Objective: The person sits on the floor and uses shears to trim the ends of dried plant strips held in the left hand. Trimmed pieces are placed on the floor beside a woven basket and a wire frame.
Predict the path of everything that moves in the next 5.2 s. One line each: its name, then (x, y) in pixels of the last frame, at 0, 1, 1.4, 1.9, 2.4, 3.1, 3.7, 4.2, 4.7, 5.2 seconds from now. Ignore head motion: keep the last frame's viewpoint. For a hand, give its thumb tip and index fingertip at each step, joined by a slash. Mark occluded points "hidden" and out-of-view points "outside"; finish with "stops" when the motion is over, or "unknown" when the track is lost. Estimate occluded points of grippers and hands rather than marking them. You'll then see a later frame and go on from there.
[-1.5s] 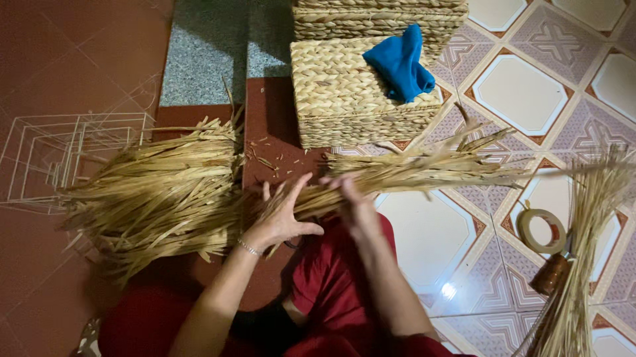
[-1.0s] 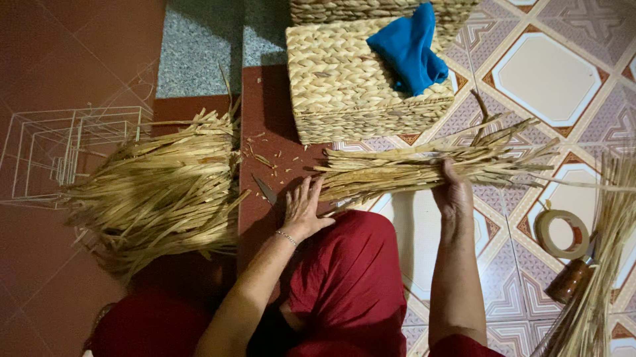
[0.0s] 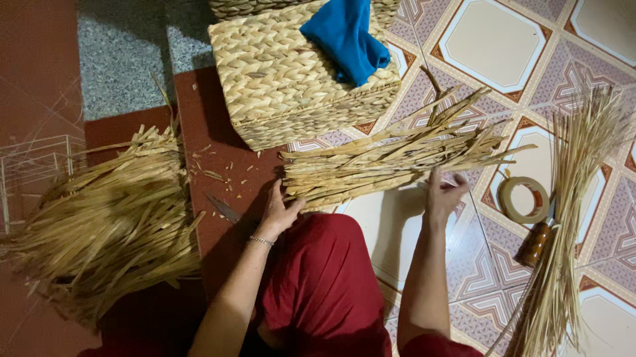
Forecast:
black-handled shears: (238, 220) (238, 220) (238, 220) (238, 220) (249, 219) (242, 221) (237, 220) (222, 224) (160, 264) (160, 264)
large bundle of trimmed dried strips: (383, 161) (429, 150) (436, 150) (431, 147) stops
handful of dried plant strips: hidden hidden hidden hidden hidden hidden hidden (141, 236) (180, 235) (206, 233)
left hand: (301, 197)/(275, 175) (308, 181)/(308, 173) (247, 204)/(247, 193) (140, 224)/(141, 207) (181, 233)/(184, 215) (178, 252)/(180, 236) (179, 254)/(171, 244) (156, 226)/(145, 215) (188, 213)/(194, 206) (203, 213)/(208, 204)
right hand: (431, 165)/(452, 172) (393, 164)/(380, 140) (388, 199)/(377, 159) (309, 194)/(314, 176) (266, 238)/(268, 208) (267, 235)/(266, 211) (267, 235)/(264, 205) (255, 230)/(263, 206) (197, 211)/(189, 210) (222, 194)/(213, 191)

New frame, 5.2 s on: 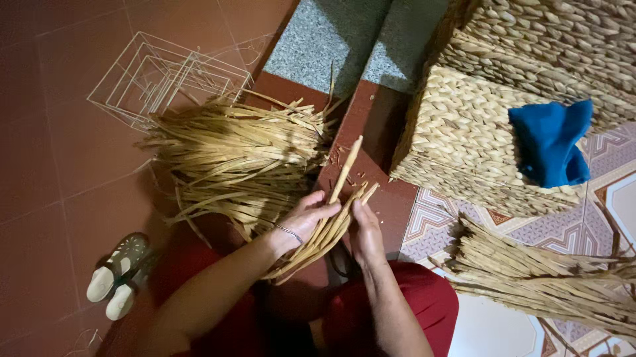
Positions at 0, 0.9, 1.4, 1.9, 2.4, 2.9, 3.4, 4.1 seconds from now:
handful of dried plant strips: (324, 224) (321, 218) (325, 222) (328, 225) (332, 225) (332, 226) (314, 212) (295, 201)
left hand: (337, 208)/(340, 202) (336, 205)/(332, 193) (337, 206)/(338, 198) (338, 210)/(341, 198) (337, 212)/(340, 206) (344, 236)/(343, 217) (334, 207)/(339, 204) (320, 185)/(318, 188)
right hand: (358, 203)/(348, 194) (354, 205)/(344, 199) (358, 204)/(354, 200) (361, 202)/(358, 201) (364, 202)/(361, 199) (360, 204)/(355, 200) (338, 225)/(353, 210) (347, 237)/(366, 222)

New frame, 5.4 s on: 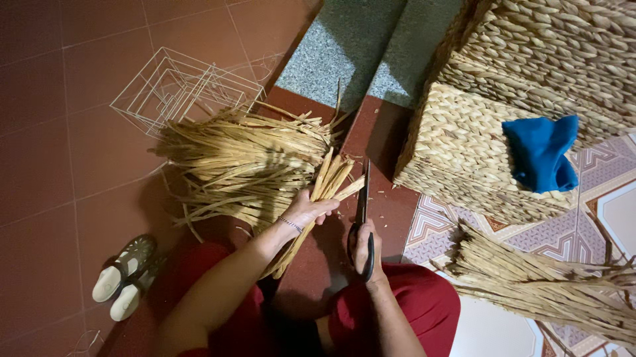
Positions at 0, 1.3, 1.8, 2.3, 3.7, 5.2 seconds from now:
black-handled shears: (363, 218) (362, 220) (366, 221) (364, 223) (377, 219) (382, 216)
left hand: (337, 203)/(334, 203) (332, 193)/(337, 197) (333, 196)/(340, 206) (333, 195)/(338, 202) (337, 204)/(336, 202) (340, 206)/(337, 189)
right hand: (367, 225)/(352, 222) (362, 225)/(350, 216) (362, 226)/(354, 219) (366, 230)/(348, 224) (377, 229)/(360, 220) (383, 224)/(366, 219)

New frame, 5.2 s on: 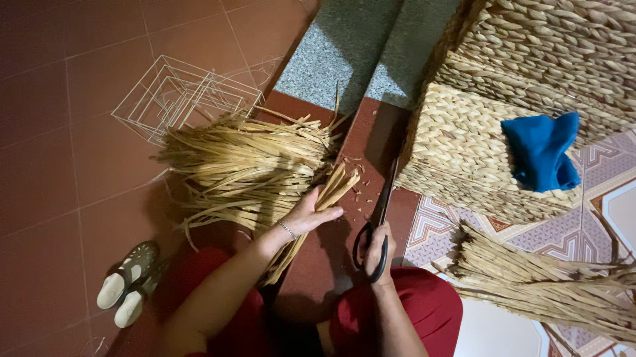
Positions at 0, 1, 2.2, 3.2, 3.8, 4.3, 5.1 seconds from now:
black-handled shears: (380, 218) (360, 220) (349, 220) (342, 238) stops
handful of dried plant strips: (310, 218) (305, 218) (252, 176) (223, 192) (197, 188) (216, 183) (314, 212)
left hand: (338, 208)/(335, 192) (330, 193)/(333, 197) (266, 156)/(269, 151) (237, 167)/(255, 168) (174, 155)/(204, 156) (136, 146)/(161, 146) (332, 227)/(334, 180)
right hand: (382, 226)/(365, 221) (361, 231)/(357, 214) (349, 234)/(363, 217) (276, 254)/(298, 199) (264, 273)/(255, 210) (344, 225)/(344, 216) (332, 217)/(327, 202)

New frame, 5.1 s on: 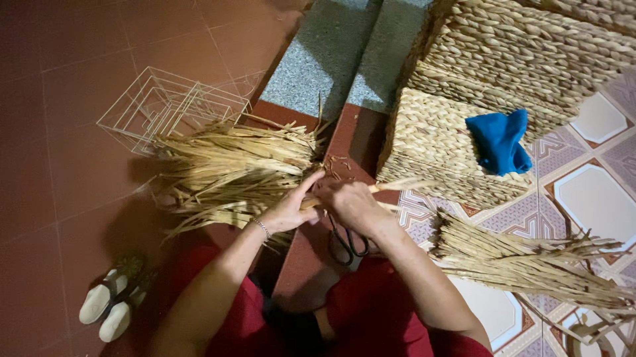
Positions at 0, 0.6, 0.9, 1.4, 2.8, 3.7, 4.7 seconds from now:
black-handled shears: (340, 226) (335, 221) (335, 223) (358, 210) (370, 205) (366, 207) (357, 215)
handful of dried plant strips: (308, 201) (291, 181) (278, 183) (265, 181) (278, 188) (271, 198) (244, 181)
left hand: (325, 214)/(324, 173) (298, 170)/(310, 179) (289, 171)/(302, 183) (271, 168)/(285, 183) (283, 193)/(269, 206) (283, 202)/(264, 213) (245, 178)/(235, 196)
right hand: (325, 203)/(320, 190) (335, 243)/(344, 226) (337, 244)/(350, 224) (352, 220)/(355, 212) (374, 215)/(362, 202) (373, 215)/(364, 225) (383, 213)/(343, 212)

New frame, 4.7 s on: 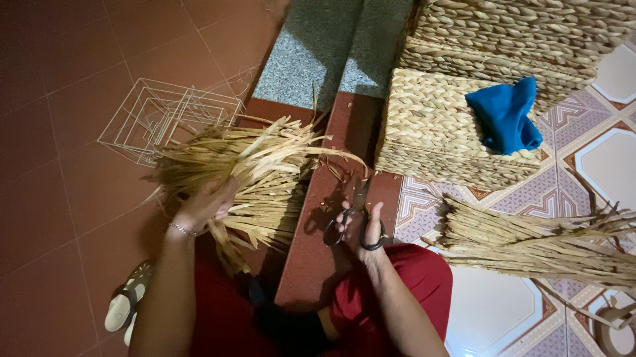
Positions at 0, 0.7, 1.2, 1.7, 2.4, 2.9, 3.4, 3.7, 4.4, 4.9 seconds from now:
black-handled shears: (358, 206) (358, 207) (334, 220) stops
handful of dried plant strips: (234, 183) (216, 179) (253, 171) (328, 170) (515, 230) (558, 248) (556, 249) hidden hidden hidden
left hand: (234, 181)/(226, 200) (221, 179)/(214, 161) (253, 186)/(253, 187) (308, 224)/(312, 214) (388, 254)/(390, 214) (344, 249)/(345, 219) (325, 238)/(329, 214) (280, 197)/(280, 188) (259, 237)/(262, 213) (261, 235)/(265, 219)
right hand: (384, 203)/(343, 205) (357, 197)/(345, 215) (333, 233)/(343, 208) (303, 269)/(313, 232) (517, 228)/(510, 232) (594, 248)/(591, 254) (603, 252)/(606, 263) (521, 208)/(526, 206) (349, 202)/(350, 202) (340, 204)/(342, 203)

